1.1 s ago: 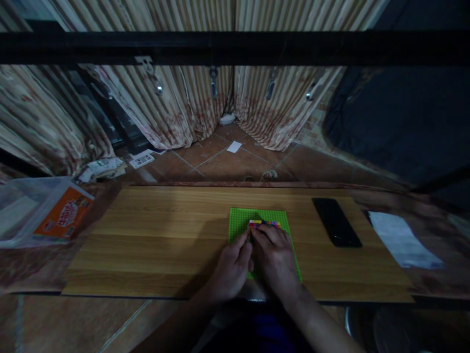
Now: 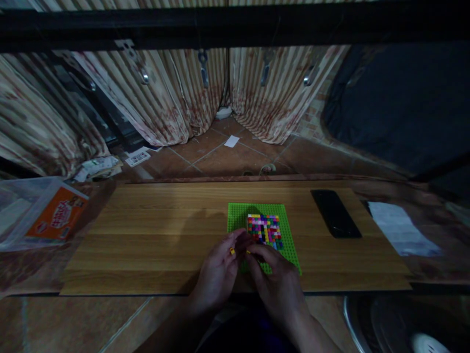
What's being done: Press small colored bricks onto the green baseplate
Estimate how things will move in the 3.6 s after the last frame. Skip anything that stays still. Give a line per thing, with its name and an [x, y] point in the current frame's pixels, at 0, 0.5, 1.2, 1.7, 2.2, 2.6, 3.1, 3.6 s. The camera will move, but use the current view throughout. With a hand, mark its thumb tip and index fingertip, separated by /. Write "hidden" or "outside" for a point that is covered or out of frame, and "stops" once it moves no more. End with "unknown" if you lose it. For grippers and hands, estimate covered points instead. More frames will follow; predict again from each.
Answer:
left hand: [236, 235]/[244, 233] [247, 239]/[246, 229] [252, 237]/[252, 226] [232, 229]/[242, 231] [231, 233]/[246, 233] [239, 234]/[251, 235] [245, 222]/[243, 214] [256, 220]/[259, 215]
right hand: [251, 257]/[243, 255] [259, 227]/[252, 226] [257, 222]/[255, 225] [263, 227]/[258, 225] [241, 253]/[233, 247] [249, 249]/[240, 248] [261, 224]/[256, 223] [256, 222]/[257, 217]

